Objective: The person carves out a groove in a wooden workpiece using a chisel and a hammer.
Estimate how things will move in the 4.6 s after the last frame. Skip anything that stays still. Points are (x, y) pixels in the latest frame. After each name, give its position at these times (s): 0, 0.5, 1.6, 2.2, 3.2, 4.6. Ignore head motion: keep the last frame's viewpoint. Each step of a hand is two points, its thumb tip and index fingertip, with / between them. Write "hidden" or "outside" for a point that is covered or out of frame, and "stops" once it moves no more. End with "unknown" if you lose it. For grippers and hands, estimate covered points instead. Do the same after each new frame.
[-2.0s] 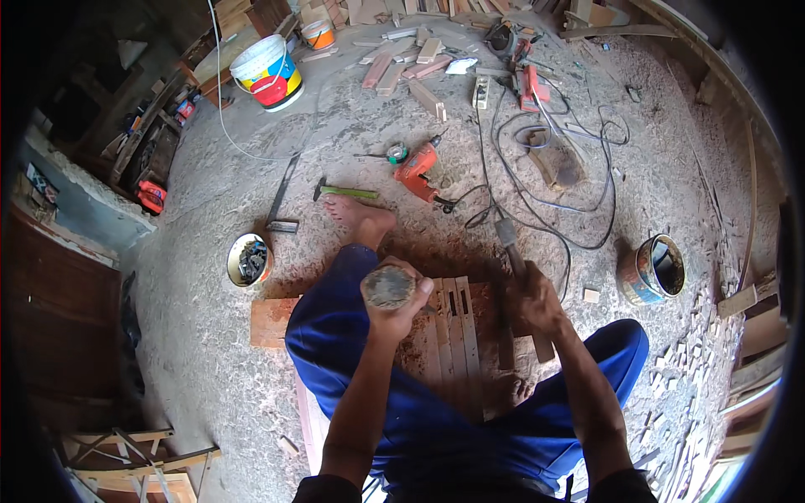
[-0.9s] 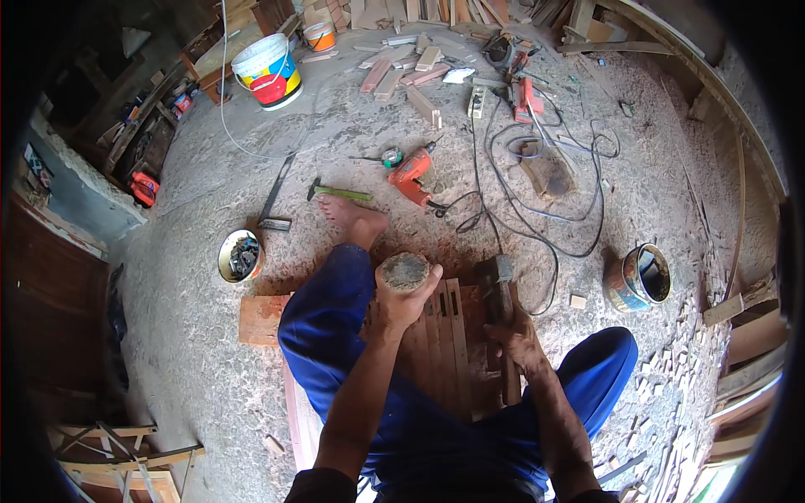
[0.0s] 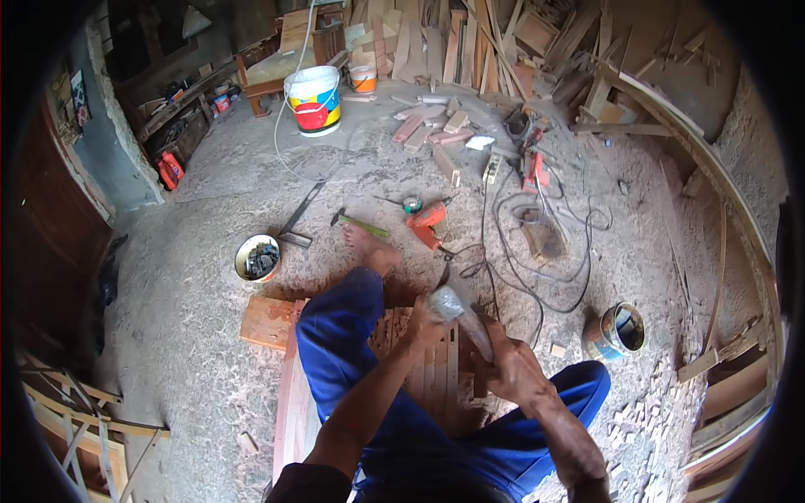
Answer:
wood-handled chisel: (435, 312) (439, 318) (424, 274) (429, 274) (442, 278) (433, 273)
wood-handled hatchet hammer: (475, 331) (476, 326) (479, 391) (479, 390) (487, 363) (495, 274)
left hand: (461, 318)/(456, 302) (457, 320)/(449, 304) (448, 273)/(436, 267) (455, 274)/(444, 281) (464, 278)/(457, 279) (456, 277)/(448, 268)
right hand: (485, 356)/(488, 315) (490, 350)/(492, 315) (473, 399)/(466, 391) (473, 400)/(467, 391) (470, 382)/(478, 362) (509, 303)/(504, 251)

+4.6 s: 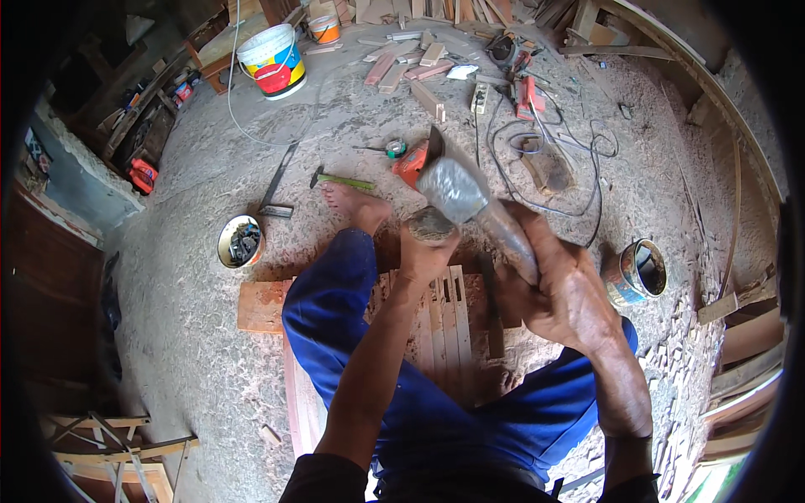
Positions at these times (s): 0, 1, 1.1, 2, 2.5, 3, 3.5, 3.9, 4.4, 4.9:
wood-handled chisel: (431, 228) (425, 234) (428, 240) (427, 220) (430, 233) (442, 269) (431, 234) (428, 225) (446, 276) (426, 225)
wood-handled hatchet hammer: (506, 234) (471, 247) (472, 251) (571, 53) (485, 201) (480, 256) (466, 214) (486, 159) (514, 271) (518, 307)
left hand: (458, 230)/(449, 220) (459, 238)/(455, 228) (455, 229)/(451, 219) (456, 216)/(451, 214) (451, 205)/(449, 208) (466, 252)/(461, 238) (452, 221)/(447, 220) (441, 203)/(438, 200) (469, 249)/(458, 249) (448, 199)/(443, 207)
right hand: (526, 270)/(516, 204) (509, 282)/(492, 237) (509, 284)/(492, 234) (538, 119)/(534, 22) (526, 244)/(505, 186) (511, 279)/(491, 237) (496, 222)/(479, 188) (507, 193)/(496, 157) (502, 290)/(507, 262) (509, 316)/(518, 289)

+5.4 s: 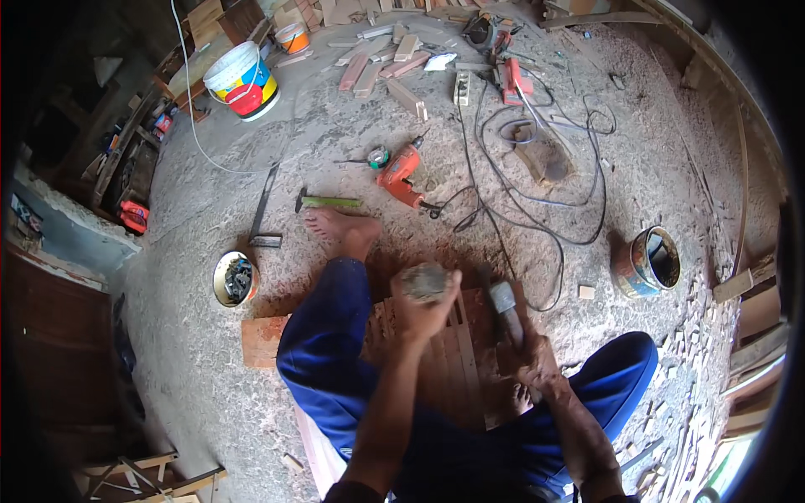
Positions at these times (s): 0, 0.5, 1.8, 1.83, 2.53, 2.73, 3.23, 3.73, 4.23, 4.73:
wood-handled chisel: (424, 283) (428, 311) (452, 369) (455, 382) (420, 314) (430, 313) (333, 304) (400, 297) (452, 283) (416, 309)
wood-handled hatchet hammer: (514, 333) (499, 364) (499, 385) (499, 385) (490, 375) (489, 374) (491, 326) (516, 309) (509, 313) (469, 331)
left hand: (463, 294)/(448, 299) (454, 278)/(441, 281) (482, 365)/(470, 364) (483, 375)/(472, 374) (456, 306)/(442, 302) (464, 324)/(455, 317) (377, 283)/(355, 279) (433, 292)/(419, 287) (480, 292)/(470, 289) (455, 299)/(441, 282)
right hand: (505, 348)/(515, 317) (514, 394)/(497, 353) (494, 389)/(489, 388) (496, 388)/(490, 386) (491, 379)/(474, 371) (489, 382)/(475, 373) (490, 330)/(490, 317) (496, 326)/(504, 309) (486, 339)/(493, 310) (506, 370)/(485, 305)

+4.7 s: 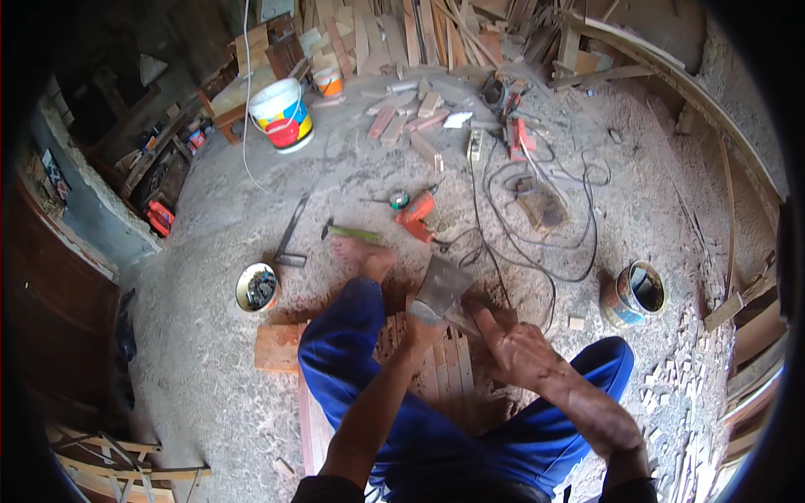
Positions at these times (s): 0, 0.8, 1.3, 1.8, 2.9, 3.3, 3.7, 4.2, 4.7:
wood-handled chisel: (425, 314) (434, 369) (458, 322) (416, 299) (428, 289) (435, 304) (445, 299) (437, 296) (340, 244)
wood-handled hatchet hammer: (468, 319) (491, 323) (513, 347) (509, 341) (501, 308) (475, 324) hidden (507, 344) (493, 371)
left hand: (458, 309)/(447, 293) (463, 371)/(453, 367) (481, 334)/(468, 331) (446, 293)/(437, 298) (454, 286)/(446, 287) (458, 302)/(452, 290) (469, 310)/(458, 302) (462, 295)/(453, 302) (311, 244)/(318, 261)
right hand: (498, 357)/(481, 297) (484, 351)/(488, 317) (498, 361)/(505, 333) (493, 353)/(496, 338) (495, 336)/(503, 282) (492, 355)/(481, 302) (554, 302)/(575, 227) (485, 367)/(490, 348) (483, 386)/(481, 373)

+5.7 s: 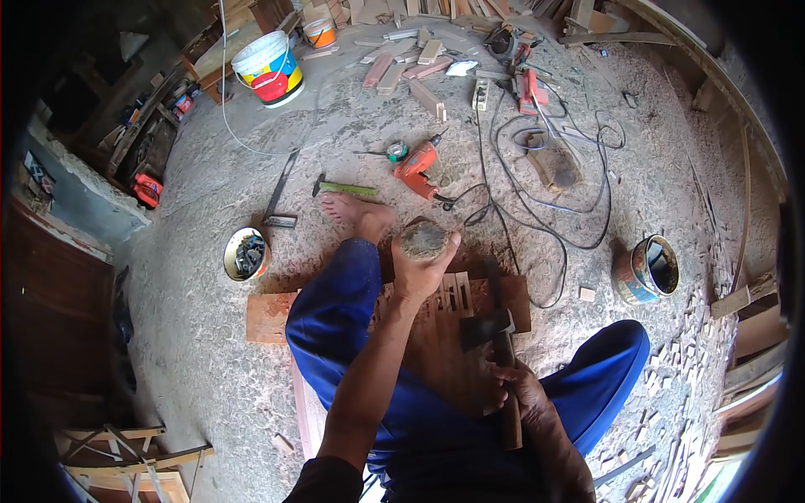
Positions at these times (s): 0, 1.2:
wood-handled hatchet hammer: (504, 358) (511, 301)
right hand: (496, 369)/(492, 359) (508, 324)/(519, 279)

